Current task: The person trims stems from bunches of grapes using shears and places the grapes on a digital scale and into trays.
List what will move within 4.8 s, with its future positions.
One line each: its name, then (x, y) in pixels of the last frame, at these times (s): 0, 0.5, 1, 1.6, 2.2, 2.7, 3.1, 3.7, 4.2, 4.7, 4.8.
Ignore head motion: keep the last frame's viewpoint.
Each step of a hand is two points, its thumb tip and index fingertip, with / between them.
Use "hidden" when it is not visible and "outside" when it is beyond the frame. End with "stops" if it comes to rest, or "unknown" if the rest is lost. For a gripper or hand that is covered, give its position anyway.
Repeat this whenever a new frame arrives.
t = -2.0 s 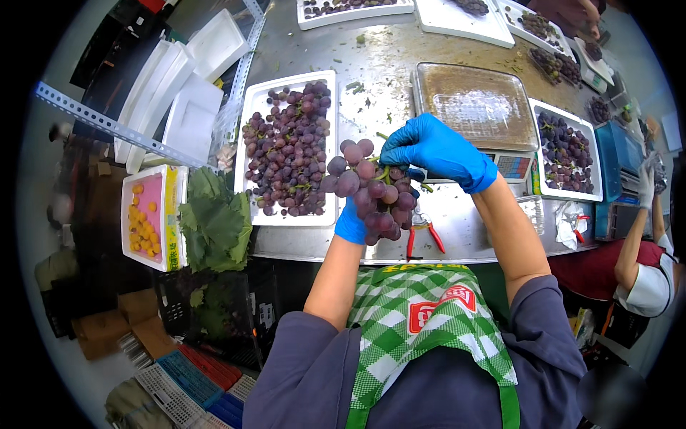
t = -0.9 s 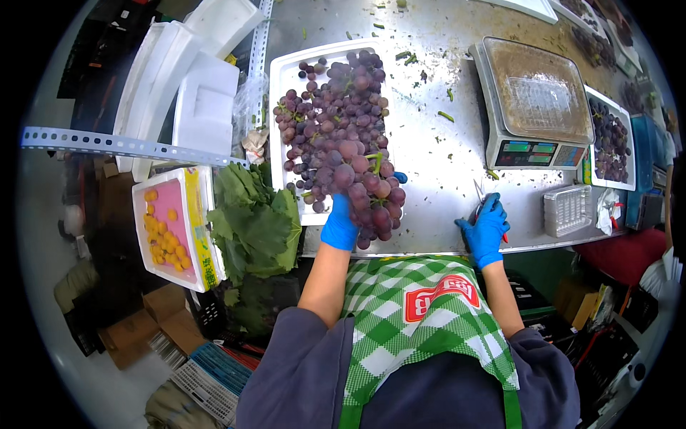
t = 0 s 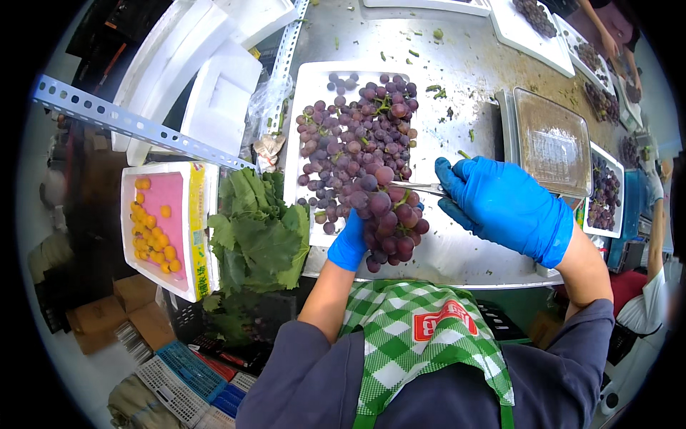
bunch of purple grapes: (388, 217) (405, 222) (405, 222) (390, 217) (412, 219) (479, 240) (552, 216) (614, 245) (577, 190) (554, 165) (552, 160)
red-handled shears: (437, 190) (438, 193) (432, 190) (468, 166) (469, 236) stops
left hand: (372, 176)/(410, 199) (391, 195)/(416, 194) (389, 194)/(419, 195) (378, 186)/(407, 188) (403, 184)/(435, 207) (480, 208)/(494, 203) (516, 146)/(560, 159) (612, 212)/(622, 213) (551, 160)/(562, 165) (535, 136)/(542, 149) (535, 132)/(542, 146)
right hand: (448, 202)/(455, 177) (457, 201)/(463, 187) (458, 194)/(458, 185) (472, 183)/(467, 155) (475, 201)/(473, 173) (513, 219)/(508, 213) (607, 216)/(605, 205) (653, 229)/(655, 215) (610, 191)/(605, 187) (581, 160)/(576, 156) (575, 157)/(571, 153)

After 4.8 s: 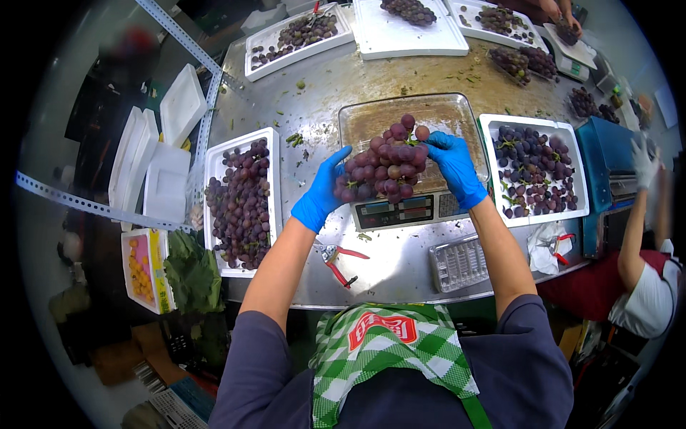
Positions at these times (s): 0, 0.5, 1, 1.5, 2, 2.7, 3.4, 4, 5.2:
bunch of purple grapes: (386, 164) (390, 160) (395, 171) (394, 165) (395, 167) (400, 162) (403, 160) (405, 152) (405, 152)
left hand: (346, 146)/(372, 154) (356, 131)/(377, 148) (369, 129)/(377, 148) (377, 122)/(379, 143) (380, 124)/(380, 148) (377, 127)/(384, 142) (379, 120)/(385, 141) (314, 133)/(329, 140) (313, 302)/(301, 293)
right hand: (422, 147)/(417, 144) (428, 152)/(425, 149) (437, 176)/(436, 170) (431, 181)/(433, 176) (435, 180)/(436, 173) (437, 171)/(438, 163) (446, 175)/(446, 159) (472, 197)/(476, 164) (341, 289)/(341, 264)

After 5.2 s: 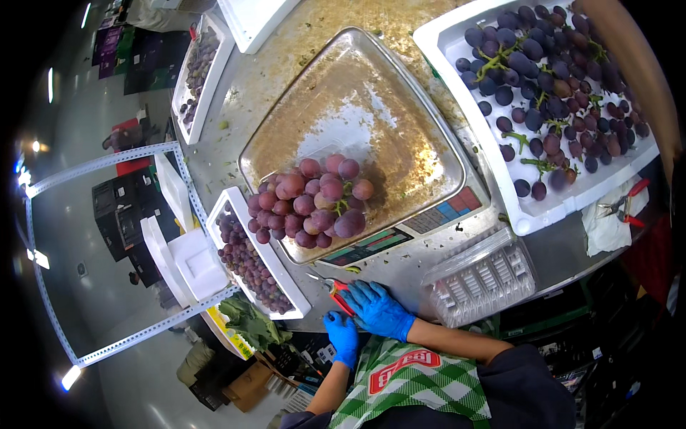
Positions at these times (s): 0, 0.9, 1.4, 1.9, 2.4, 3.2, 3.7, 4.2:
left hand: (350, 319)/(337, 313) (358, 313)/(343, 303) (339, 305)/(341, 300) (338, 299)/(342, 294) (329, 299)/(335, 293) (243, 245)/(249, 231) (249, 220)/(248, 205) (269, 230)/(262, 213)
right hand: (356, 317)/(347, 294) (362, 311)/(356, 282) (354, 295)/(359, 265) (356, 291)/(354, 268) (355, 294)/(353, 268) (428, 259)/(416, 238) (402, 197)/(399, 165) (400, 185)/(384, 159)

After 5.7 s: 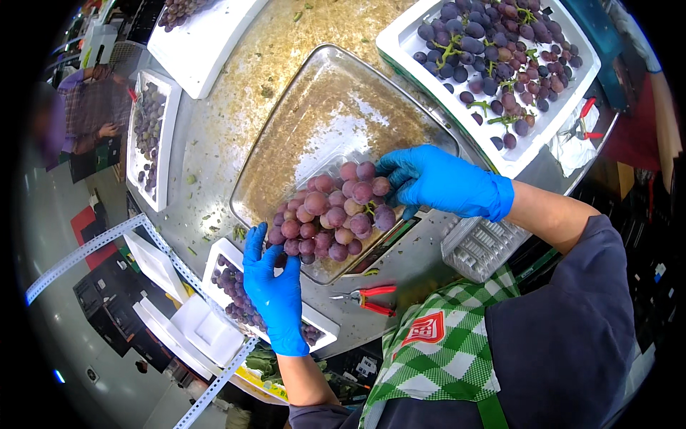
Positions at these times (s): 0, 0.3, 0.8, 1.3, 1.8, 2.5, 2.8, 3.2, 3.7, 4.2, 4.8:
red-handled shears: (363, 297) (363, 297) (363, 297) (363, 297) (363, 297) (363, 297) (363, 297) (363, 297) (355, 290) (399, 307) (511, 246)
left hand: (292, 253)/(283, 239) (293, 251)/(286, 238) (292, 248)/(286, 240) (292, 251)/(279, 236) (292, 251)/(282, 237) (287, 252)/(275, 236) (287, 252)/(280, 240) (266, 286)/(263, 273) (309, 318)/(305, 309) (351, 325)/(327, 309) (435, 302)/(438, 279)
right hand: (397, 200)/(373, 181) (396, 203)/(375, 181) (391, 202)/(375, 178) (393, 202)/(376, 177) (391, 198)/(376, 174) (389, 194)/(373, 168) (408, 177)/(395, 156) (395, 303)/(388, 287) (383, 297)/(372, 278) (428, 320)/(395, 302) (506, 268)/(500, 216)

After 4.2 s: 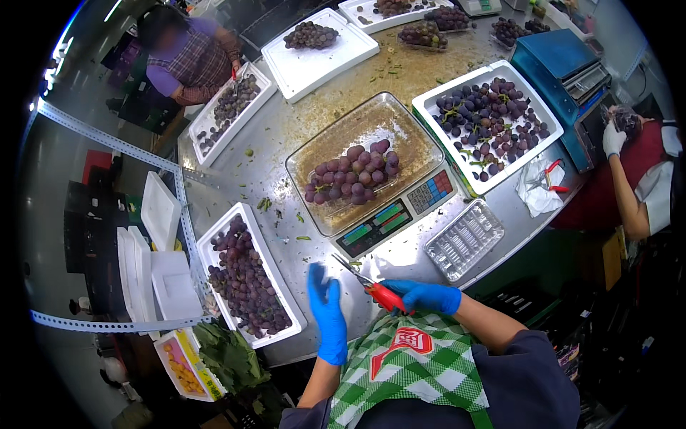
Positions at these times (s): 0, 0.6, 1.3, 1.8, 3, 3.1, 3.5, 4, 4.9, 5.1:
red-handled shears: (376, 290) (468, 193) (418, 99) (370, 109) (338, 113) (336, 113) hidden hidden hidden hidden
left hand: (332, 282)/(316, 266) (413, 253)/(417, 235) (416, 291)/(412, 304) (421, 294)/(421, 293) (420, 286)/(415, 304) stops
right hand: (400, 305)/(373, 293) (469, 222)/(462, 183) (455, 101)/(415, 81) (397, 91)/(373, 93) (360, 99)/(349, 96) (356, 102)/(346, 99) (348, 120)/(346, 114) (338, 125)/(338, 119) stops

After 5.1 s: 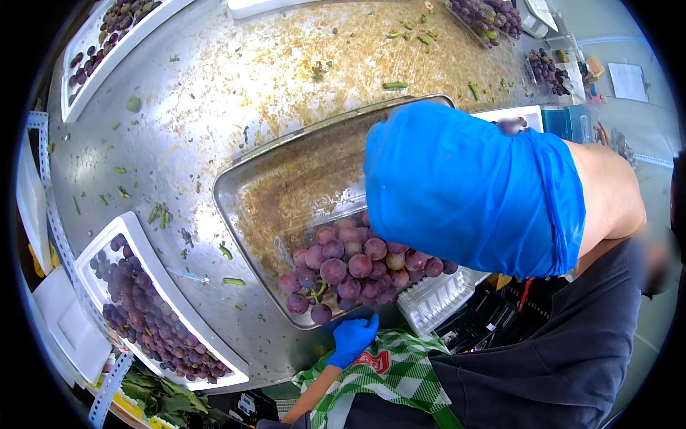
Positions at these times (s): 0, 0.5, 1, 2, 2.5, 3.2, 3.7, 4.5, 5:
right hand: (417, 202)/(411, 181) (413, 206)/(404, 183) (407, 201)/(398, 178) (404, 199)/(390, 177) (410, 195)/(396, 173) (415, 190)/(400, 167) (420, 186)/(406, 164) (427, 182)/(412, 161) (449, 175)/(437, 149)

